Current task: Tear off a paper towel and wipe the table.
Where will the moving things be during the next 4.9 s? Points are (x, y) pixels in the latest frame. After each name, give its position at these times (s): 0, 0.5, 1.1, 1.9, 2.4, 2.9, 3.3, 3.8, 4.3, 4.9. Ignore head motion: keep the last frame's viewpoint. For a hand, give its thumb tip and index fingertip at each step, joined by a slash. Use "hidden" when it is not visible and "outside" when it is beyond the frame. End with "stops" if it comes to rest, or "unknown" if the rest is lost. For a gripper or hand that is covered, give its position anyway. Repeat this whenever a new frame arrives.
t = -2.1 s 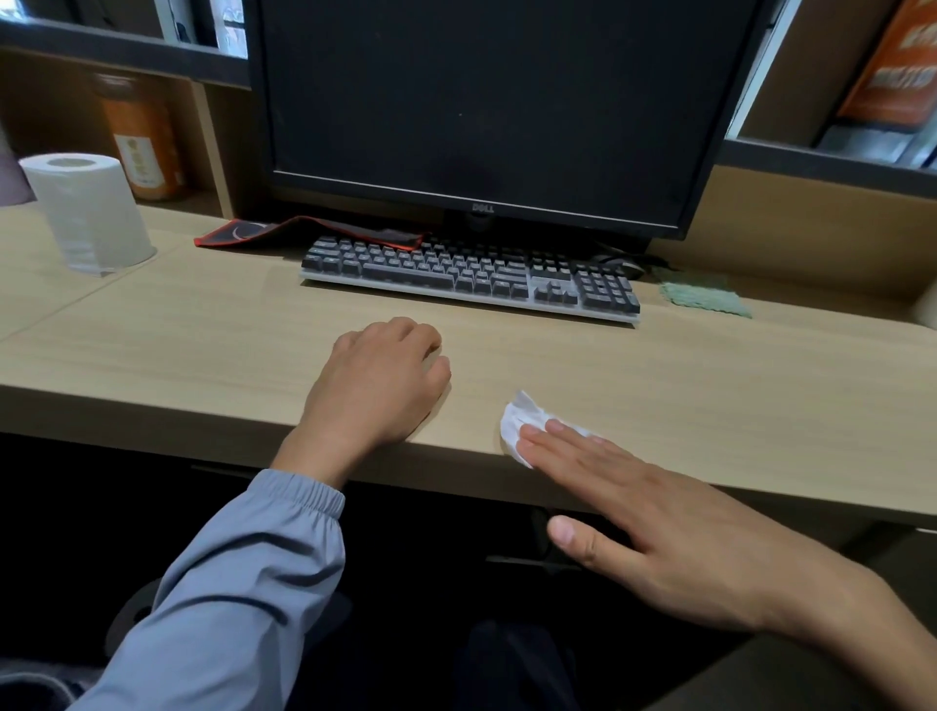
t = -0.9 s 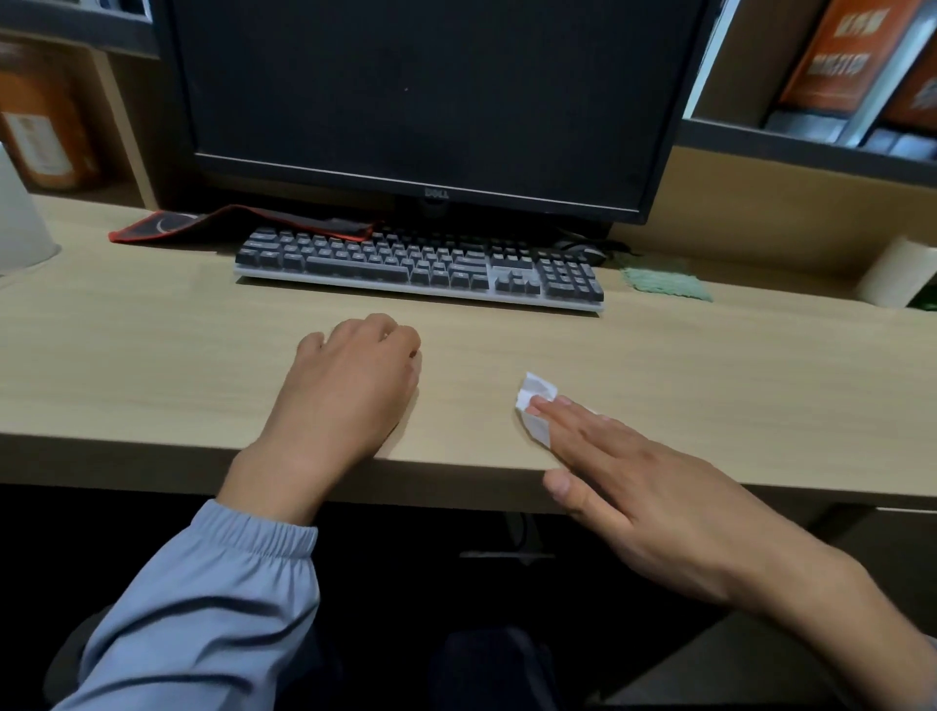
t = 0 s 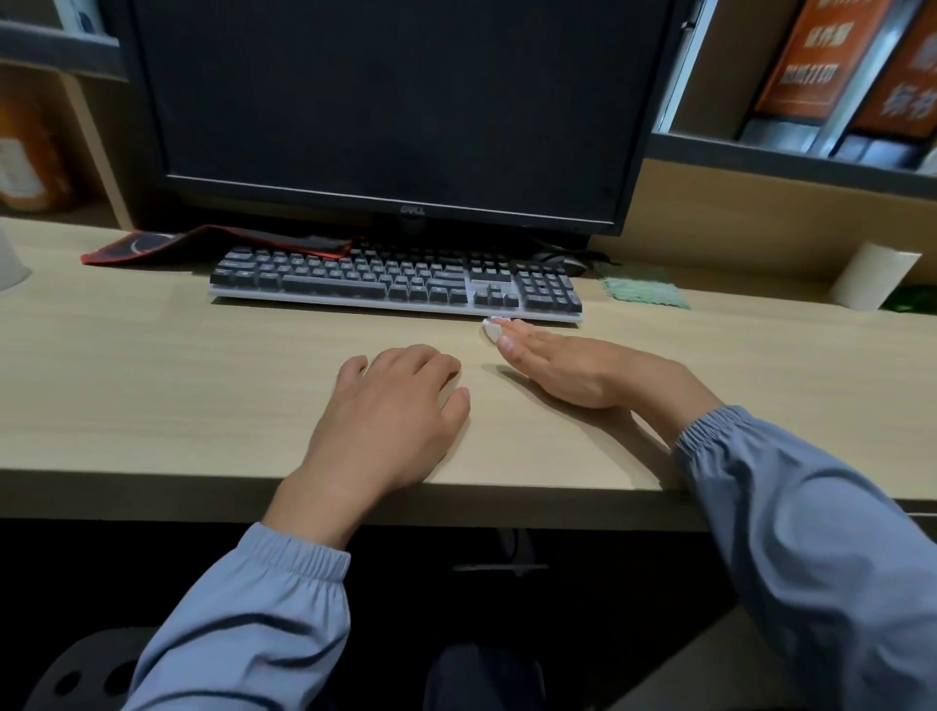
crumpled white paper towel: (492, 328) (500, 329) (531, 331) (550, 347) (562, 392) (589, 441) (577, 433) (617, 451) (644, 435) (608, 363)
left hand: (460, 381)/(456, 360) (460, 383)/(456, 364) (460, 383)/(458, 363) (459, 382)/(457, 363) (458, 381)/(458, 365) (458, 381)/(456, 366) (459, 383)/(455, 375) (573, 392)/(562, 381) (575, 404)/(562, 390) (579, 403)/(566, 382)
right hand: (500, 341)/(488, 317) (508, 341)/(498, 315) (534, 348)/(532, 321) (546, 388)/(537, 340) (560, 458)/(551, 388) (585, 557)/(575, 450) (569, 528)/(564, 440) (652, 556)/(626, 473) (665, 503)/(630, 433) (619, 389)/(602, 360)

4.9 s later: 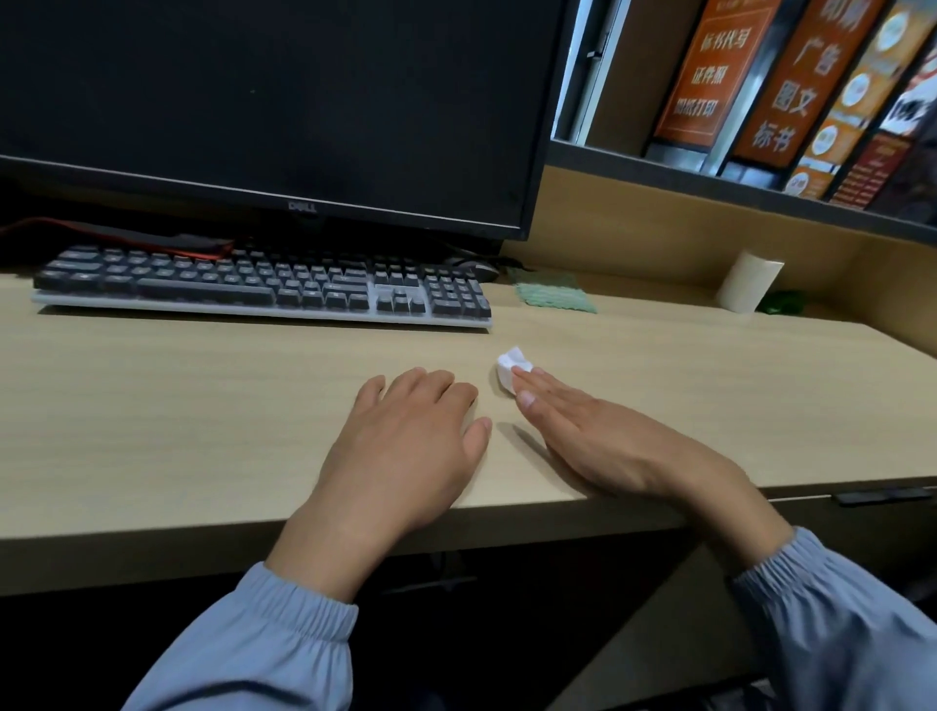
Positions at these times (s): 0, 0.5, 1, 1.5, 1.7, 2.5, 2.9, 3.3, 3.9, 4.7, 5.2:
crumpled white paper towel: (512, 369) (499, 323) (489, 296) (485, 283) (484, 282) (510, 310) (547, 361) (581, 399) (574, 400) (635, 469) (592, 390)
left hand: (482, 413)/(472, 391) (484, 411)/(473, 391) (481, 410)/(472, 385) (483, 408)/(475, 380) (483, 408)/(474, 379) (484, 408)/(475, 382) (481, 411)/(474, 390) (481, 410)/(472, 389) (481, 410)/(472, 388) (550, 409)/(538, 380) (570, 412)/(556, 389)
right hand: (522, 397)/(508, 366) (507, 336)/(496, 319) (486, 286)/(488, 290) (489, 284)/(481, 278) (486, 278)/(481, 278) (525, 315)/(527, 323) (562, 396)/(535, 362) (606, 452)/(562, 408) (602, 421)/(558, 395) (687, 503)/(644, 477) (618, 411)/(585, 388)

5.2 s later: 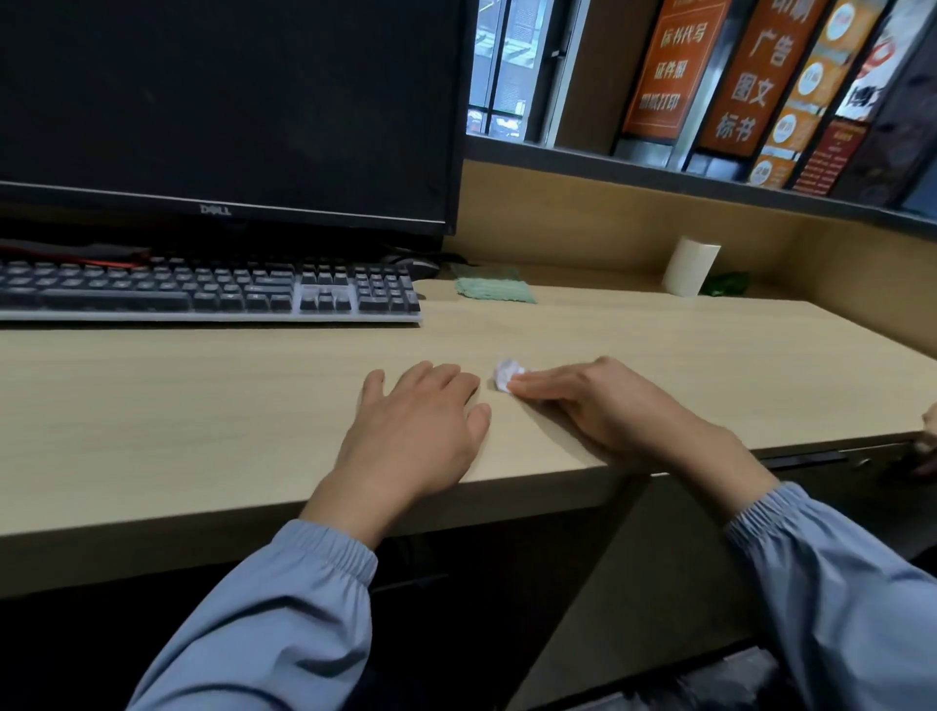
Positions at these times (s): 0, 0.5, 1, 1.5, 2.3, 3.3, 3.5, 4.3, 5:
crumpled white paper towel: (508, 375) (470, 299) (506, 298) (527, 343) (581, 435) (526, 311) (519, 300) (551, 355) (610, 439)
right hand: (533, 394)/(502, 373) (505, 305)/(473, 308) (536, 303)/(512, 311) (561, 346)/(527, 348) (675, 486)/(587, 443) (557, 313)/(521, 315) (536, 299)/(518, 306) (579, 356)/(564, 368) (646, 483)/(587, 425)

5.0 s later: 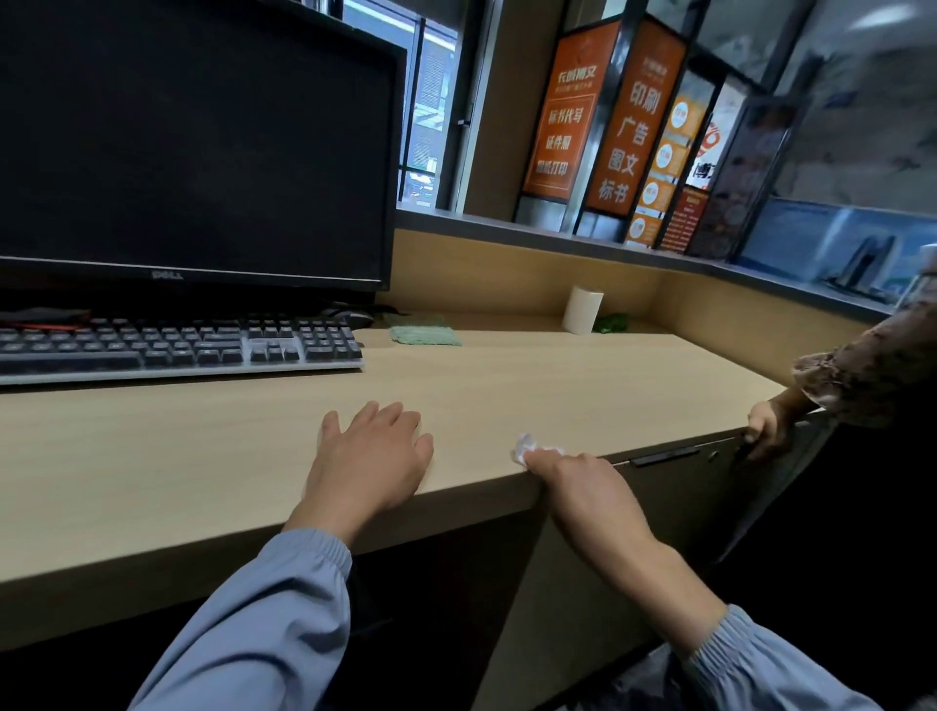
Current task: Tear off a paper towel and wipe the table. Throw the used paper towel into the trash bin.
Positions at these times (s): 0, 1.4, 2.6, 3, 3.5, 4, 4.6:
crumpled white paper towel: (529, 450) (268, 455) outside outside outside hidden hidden
left hand: (422, 428)/(416, 413) (190, 447)/(196, 448) outside outside outside unknown
right hand: (557, 481)/(511, 441) (297, 457)/(285, 457) outside outside outside unknown

